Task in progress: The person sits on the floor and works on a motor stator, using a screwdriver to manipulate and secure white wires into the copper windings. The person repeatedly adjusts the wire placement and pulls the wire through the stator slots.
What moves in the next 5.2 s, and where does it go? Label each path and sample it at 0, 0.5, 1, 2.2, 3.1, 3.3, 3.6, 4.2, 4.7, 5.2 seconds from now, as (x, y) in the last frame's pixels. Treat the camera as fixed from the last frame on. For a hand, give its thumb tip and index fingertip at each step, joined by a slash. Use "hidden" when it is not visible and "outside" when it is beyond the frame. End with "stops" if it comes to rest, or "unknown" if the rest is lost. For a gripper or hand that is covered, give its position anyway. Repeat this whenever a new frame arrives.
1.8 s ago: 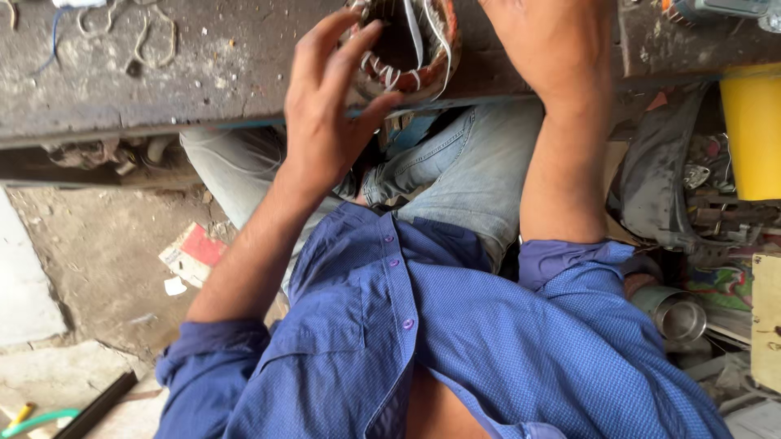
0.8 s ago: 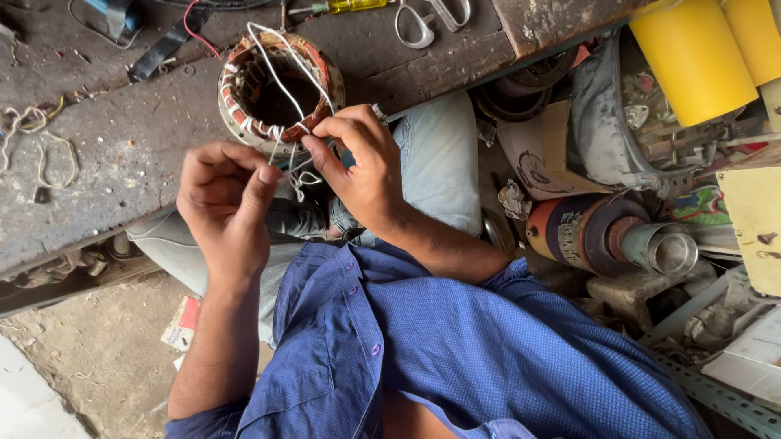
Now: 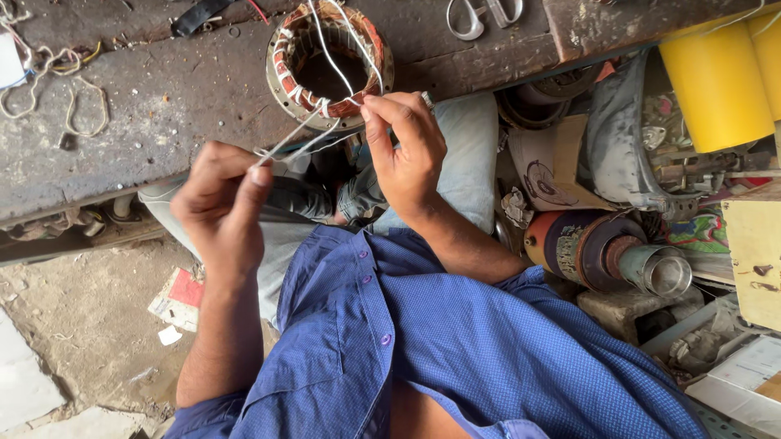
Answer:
white lacing string: (315, 128) (318, 141) (337, 137) (376, 148) (359, 144) (361, 143) (364, 138) (350, 150) (356, 143) (361, 160)
left hand: (269, 169)/(268, 171) (260, 192)/(265, 196) (323, 184)/(296, 156) (418, 262)/(410, 262) (356, 201)/(361, 200) (322, 171)/(325, 168) (349, 177)/(354, 157) (313, 173)/(338, 181) (370, 215)/(363, 222) (334, 227)/(313, 217)
right hand: (363, 110)/(369, 99) (357, 114)/(366, 108) (350, 165)/(355, 159) (393, 172)/(381, 163) (435, 169)/(433, 157) (418, 205)/(415, 200) (398, 231)/(394, 222) (395, 193)/(395, 173) (375, 175)/(364, 178) (379, 234)/(373, 233)

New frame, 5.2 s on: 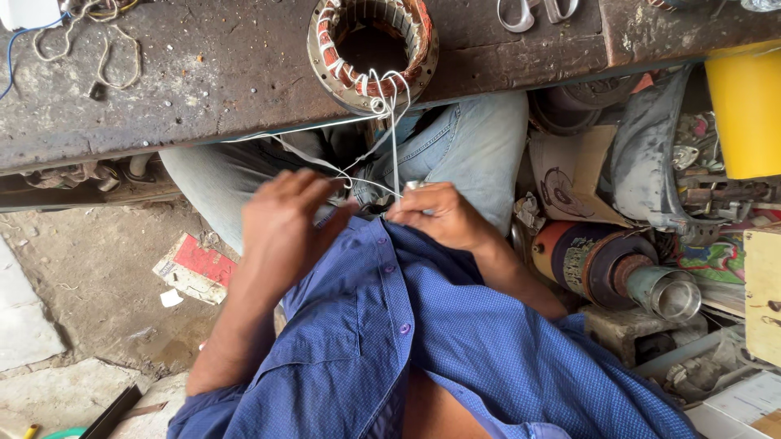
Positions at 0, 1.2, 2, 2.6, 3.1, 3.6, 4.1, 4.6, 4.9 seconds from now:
white lacing string: (388, 140) (418, 127) (498, 113) (345, 98) (369, 107) (348, 135) (386, 106) (445, 124) (513, 134)
left hand: (354, 205)/(333, 193) (145, 13)/outside outside (101, 227)/(143, 176) (142, 273)/(163, 218) (174, 134)/(128, 128) (383, 148)/(358, 134) (359, 160)/(347, 158) (387, 157)/(375, 148)
right hand: (396, 218)/(390, 216) (600, 277)/(580, 268) outside (443, 169)/(470, 127) (407, 173)/(398, 164) (532, 129)/(542, 127) (397, 119)/(412, 114) (619, 207)/(602, 206) outside/(771, 278)

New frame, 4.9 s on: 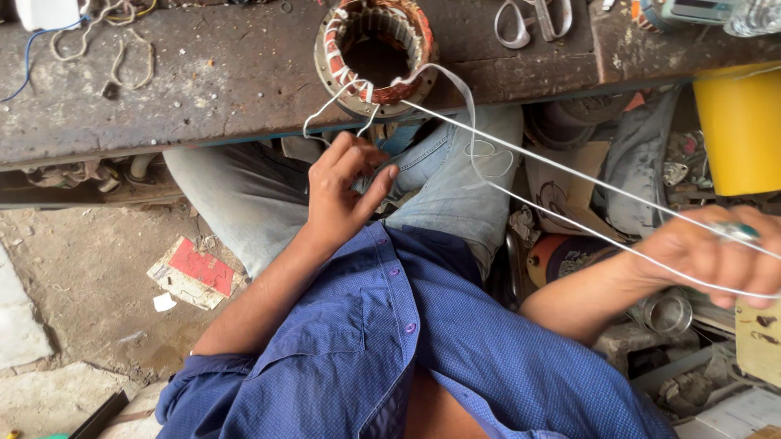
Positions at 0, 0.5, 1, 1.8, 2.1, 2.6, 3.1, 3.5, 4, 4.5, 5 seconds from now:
white lacing string: (512, 149) (570, 168) (513, 149) (424, 104) (412, 98) (432, 98) (405, 102) (423, 102) (409, 99) (404, 101) (410, 97)
left hand: (392, 168)/(381, 158) (413, 100)/(407, 61) (392, 82)/(399, 66) (390, 82)/(411, 71) (388, 70)/(408, 71) (388, 76)/(400, 77) (391, 74)/(402, 78) (385, 60)/(396, 64) (394, 65)/(405, 71) (393, 73)/(403, 74) (391, 64)/(401, 60)
right hand: outside/(759, 294) outside/(775, 239) (653, 176)/(650, 177) (414, 142)/(436, 111) (413, 122)/(424, 115) (456, 123)/(465, 117) (407, 120)/(416, 106) (440, 144)/(440, 145) (414, 126)/(435, 103) (417, 100)/(420, 92) (431, 96)/(431, 97)

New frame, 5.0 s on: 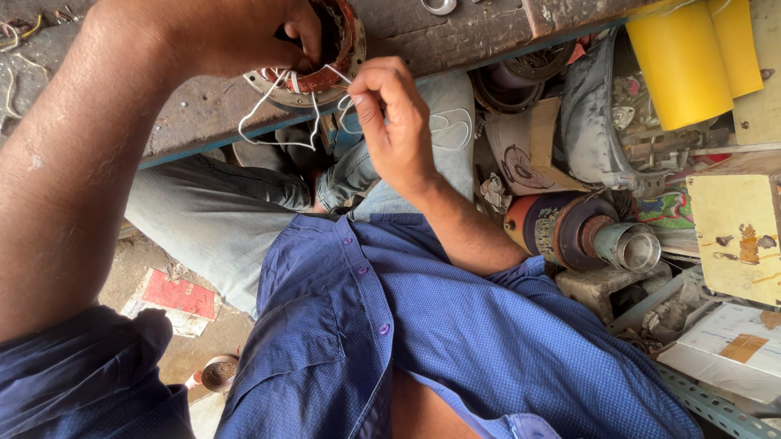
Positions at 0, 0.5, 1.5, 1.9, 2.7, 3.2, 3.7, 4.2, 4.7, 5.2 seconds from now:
white lacing string: (332, 91) (348, 88) (368, 141) (333, 118) (360, 97) (343, 63) (326, 111) (333, 132) (379, 137) (355, 133)
left hand: (304, 59)/(315, 53) (270, 48)/(263, 15) (398, 222)/(403, 209) (370, 206)/(363, 196) (307, 134)/(291, 132) (306, 127)/(286, 125) (345, 164)/(345, 157) (379, 231)/(366, 222) (350, 211)/(345, 197) (339, 170)/(355, 147)
right hand: (353, 87)/(353, 88) (392, 127)/(379, 121) (433, 132)/(429, 120) (354, 157)/(352, 118) (408, 124)/(399, 126) (380, 32)/(377, 17) (366, 18)/(356, 4) (338, 137)/(345, 103) (451, 128)/(441, 116) (412, 235)/(404, 233)

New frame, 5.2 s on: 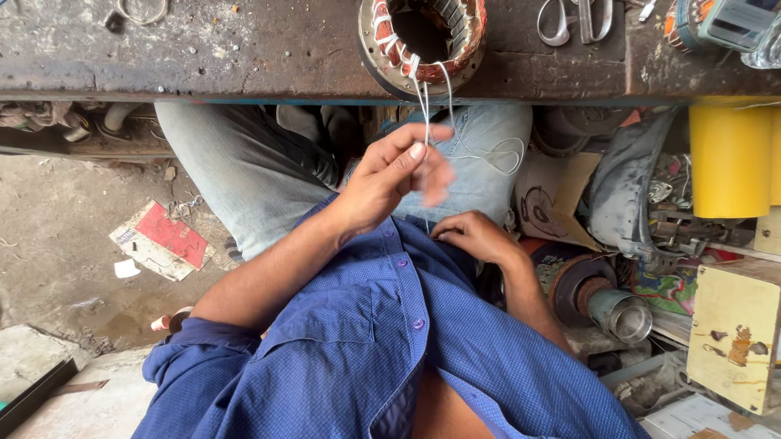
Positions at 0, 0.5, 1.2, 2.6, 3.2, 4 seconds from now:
white lacing string: (433, 122) (396, 132) (425, 131) (419, 96) (533, 157) (412, 152)
left hand: (422, 149)/(442, 133) (343, 185)/(349, 201) (389, 173)/(382, 151) (380, 123)/(402, 147) (371, 173)/(368, 174) (365, 168)/(363, 167)
right hand: (441, 239)/(433, 235) (428, 142)/(419, 126) (478, 121)/(483, 109) (401, 235)/(398, 228) outside (466, 182)/(467, 146)

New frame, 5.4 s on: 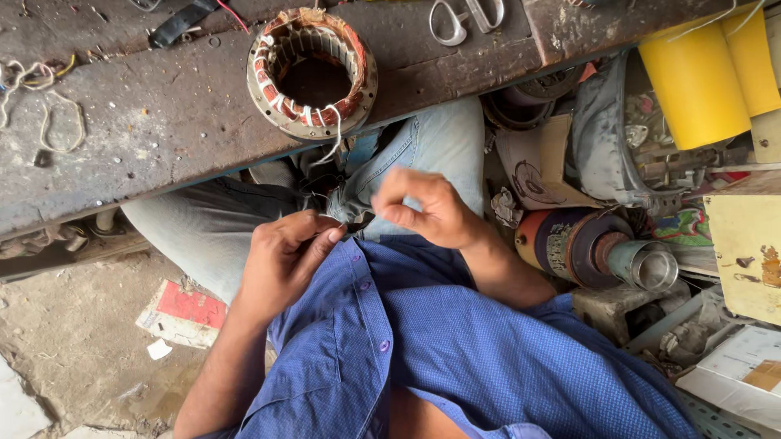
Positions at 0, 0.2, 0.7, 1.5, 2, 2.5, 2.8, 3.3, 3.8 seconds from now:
white lacing string: (330, 165) (323, 166) (408, 165) (348, 172) (314, 203) (325, 192) (335, 183) (337, 179) (337, 205)
thin copper wire needle: hidden hidden hidden hidden (368, 190) (376, 147) (392, 136) (383, 161) (377, 166)
left hand: (341, 228)/(341, 224) (352, 235)/(355, 225) (159, 234)/(159, 233) (408, 288)/(366, 279) (430, 299)/(387, 284) (310, 227)/(305, 178) (266, 164)/(256, 138) (331, 132)/(330, 114) (338, 125)/(321, 101)
right hand: (373, 222)/(369, 205) (362, 236)/(366, 225) (661, 90)/(633, 100) (405, 203)/(391, 221) (381, 205)/(375, 205) (397, 166)/(403, 181) (408, 147)/(415, 166) (383, 149)/(392, 171) (372, 143)/(375, 164)

